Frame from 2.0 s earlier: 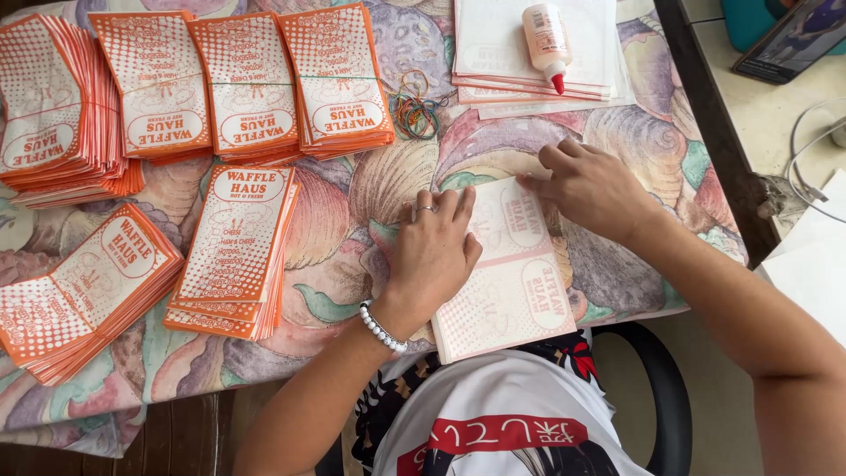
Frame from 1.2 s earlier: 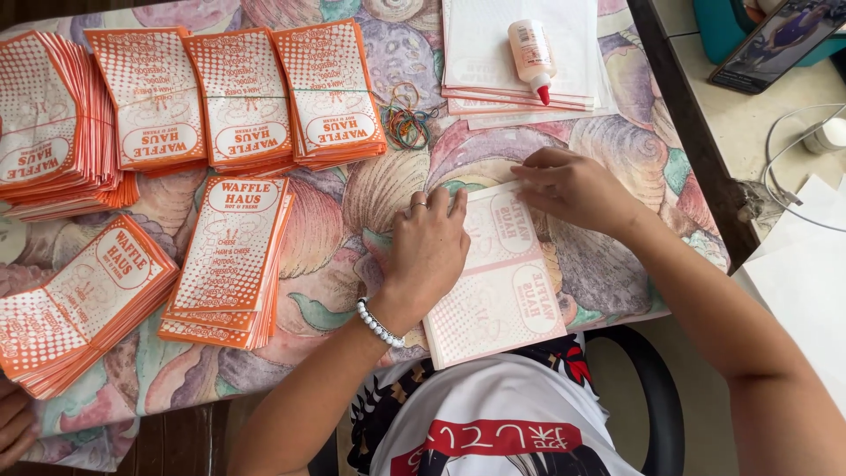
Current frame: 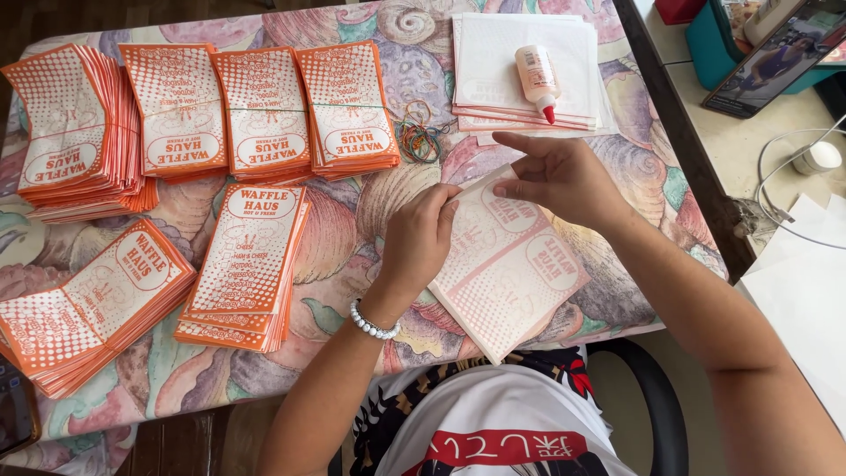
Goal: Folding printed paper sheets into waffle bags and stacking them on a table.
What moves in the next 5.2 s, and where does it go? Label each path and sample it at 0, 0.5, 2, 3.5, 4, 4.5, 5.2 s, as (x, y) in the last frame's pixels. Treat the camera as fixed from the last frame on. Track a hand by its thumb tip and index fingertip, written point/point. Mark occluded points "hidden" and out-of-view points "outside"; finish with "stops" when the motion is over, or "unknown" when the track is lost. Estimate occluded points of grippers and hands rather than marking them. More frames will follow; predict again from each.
printed Waffle Haus paper sheet: (502, 262) (488, 235) (489, 253) (477, 261) (477, 256) (480, 258) (481, 276)
left hand: (454, 199)/(459, 194) (431, 225)/(381, 190) (391, 229)/(394, 263) (381, 208)/(388, 240) (382, 212)/(395, 207) (391, 215)/(393, 211) (400, 224)/(400, 198)
right hand: (501, 198)/(495, 133) (530, 172)/(534, 105) (535, 163)/(542, 141) (525, 179)/(530, 164) (525, 173)/(531, 158) (531, 182)/(532, 153) (483, 199)/(474, 189)

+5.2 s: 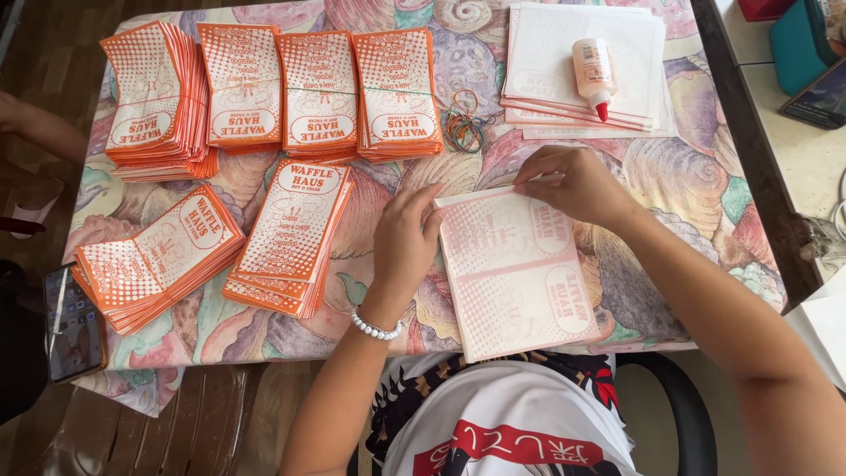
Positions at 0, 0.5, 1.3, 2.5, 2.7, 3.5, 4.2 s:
printed Waffle Haus paper sheet: (513, 270) (513, 274) (513, 271) (518, 259) (532, 236) (529, 255) (504, 213)
left hand: (437, 210)/(439, 184) (433, 208)/(447, 191) (428, 228)/(451, 206) (465, 206)/(457, 174) (450, 230)/(455, 210) (438, 228)/(444, 221) (448, 232)/(439, 182)
right hand: (523, 192)/(514, 182) (520, 195)/(513, 190) (562, 190)/(551, 198) (541, 245)/(542, 212) (556, 220)/(568, 198) (598, 214)/(577, 224) (480, 256)/(456, 254)

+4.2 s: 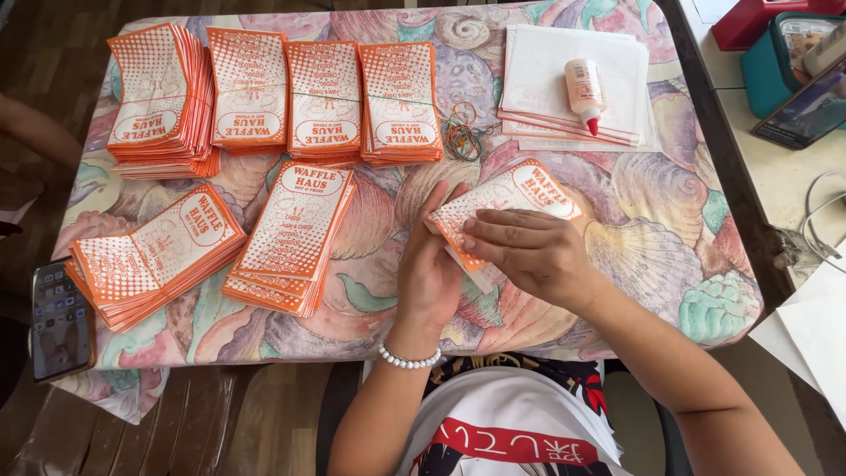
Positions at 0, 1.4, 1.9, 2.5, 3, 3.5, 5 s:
printed Waffle Haus paper sheet: (505, 212) (500, 272) (506, 284) (524, 268) (518, 192) (491, 222) (490, 219)
left hand: (450, 230)/(441, 184) (442, 273)/(431, 272) (438, 277)/(428, 272) (452, 258)/(442, 239) (433, 236)/(442, 208) (456, 265)/(448, 238) (452, 274)/(451, 226)
right hand: (484, 250)/(461, 248) (510, 237)/(511, 237) (514, 242)/(516, 252) (493, 208)/(498, 214) (473, 231)/(474, 229) (491, 262)/(485, 259) (456, 234)/(447, 206)

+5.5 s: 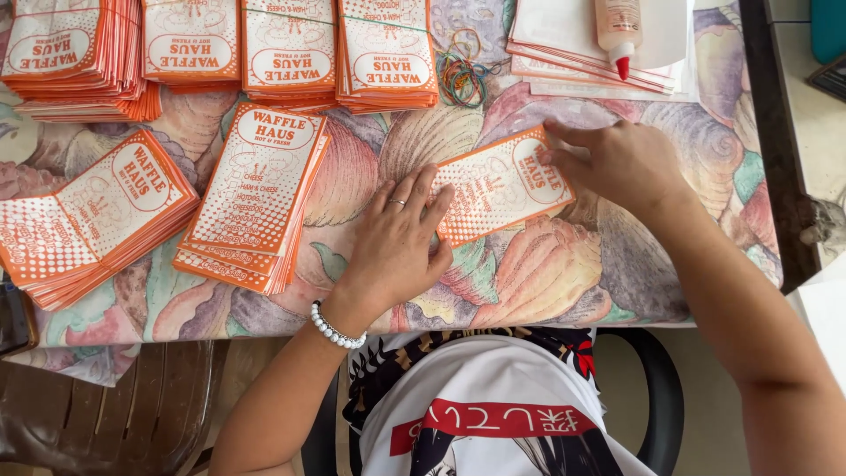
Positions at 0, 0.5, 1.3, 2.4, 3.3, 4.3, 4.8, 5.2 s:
printed Waffle Haus paper sheet: (500, 186) (491, 189) (502, 194) (268, 189) hidden hidden hidden hidden
loose stack of orange waffle bags: (255, 194) (255, 194) (255, 194) (263, 207) (277, 164) (299, 205) (296, 203) (298, 213)
left hand: (445, 244)/(450, 190) (447, 246)/(461, 190) (459, 193)/(446, 174) (228, 233)/(203, 229) (270, 217)/(252, 198) (314, 254)/(250, 196) (315, 238)/(280, 202) (317, 235)/(266, 192)
right hand: (550, 158)/(551, 130) (537, 216)/(524, 214) (514, 167)/(504, 125) (303, 217)/(291, 210) (328, 195)/(306, 135) (354, 217)/(310, 161) (358, 224)/(323, 180) (355, 223)/(323, 174)

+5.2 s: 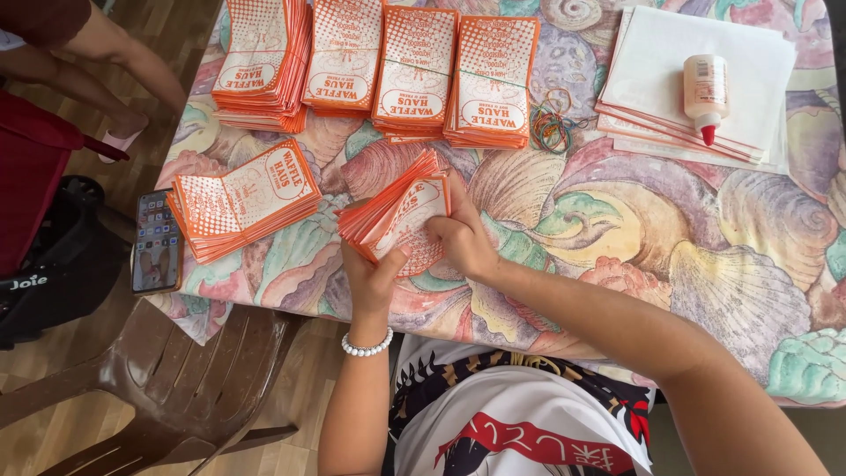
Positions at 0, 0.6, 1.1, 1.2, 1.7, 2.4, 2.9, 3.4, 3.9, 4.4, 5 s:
loose stack of orange waffle bags: (397, 218) (372, 215) (384, 206) (386, 206) (377, 209) stops
glue bottle with red tip: (705, 94) (705, 94) (705, 94) (705, 94) (705, 94) (705, 94) (705, 94) (705, 94) (712, 85) (677, 197) (677, 197)
blank white paper sheet: (691, 74) (691, 74) (691, 74) (691, 74) (691, 74) (691, 74) (691, 74) (691, 74) (691, 74) (703, 62) (702, 57)
left hand: (410, 237)/(378, 196) (381, 218)/(375, 202) (436, 242)/(365, 195) (428, 246)/(369, 202) (412, 247)/(363, 204) (414, 301)/(367, 231) (414, 279)/(377, 233) (409, 268)/(367, 219) (432, 264)/(388, 213) (606, 87)/(616, 67) (627, 99)/(627, 108)
right hand: (437, 237)/(420, 191) (401, 187)/(404, 178) (409, 190)/(414, 172) (410, 191)/(422, 156) (385, 214)/(369, 194) (387, 221)/(378, 147) (390, 220)/(381, 145) (410, 196)/(410, 145) (691, 79)/(714, 62) (637, 110)/(634, 106) (696, 92)/(684, 98)

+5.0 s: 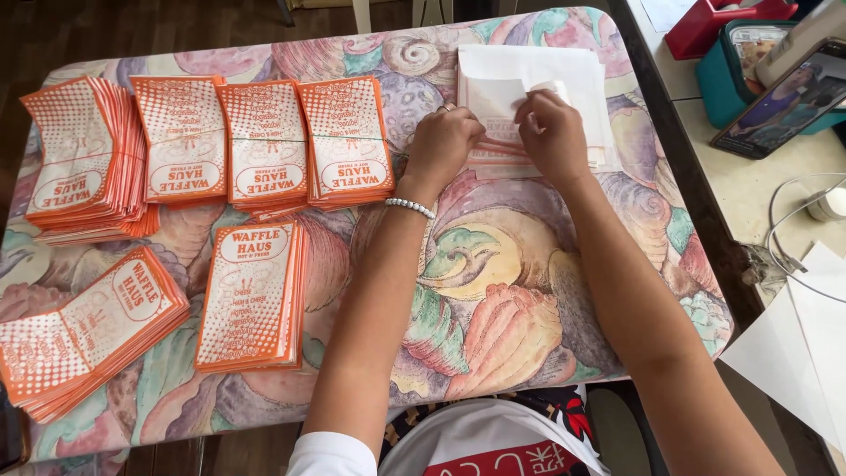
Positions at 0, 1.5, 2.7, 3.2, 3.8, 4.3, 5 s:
blank white paper sheet: (522, 90) (522, 85) outside hidden hidden (812, 355) (812, 355)
printed Waffle Haus paper sheet: hidden hidden (532, 99) (532, 99) (533, 97) (495, 107) (506, 102)
left hand: (477, 132)/(481, 140) (476, 133)/(477, 126) (478, 130)/(483, 125) (477, 134)/(483, 125) (483, 127)/(479, 94) (469, 99)/(465, 89) (484, 122)/(486, 119)
right hand: (529, 118)/(520, 126) (483, 173)/(502, 111) outside unknown

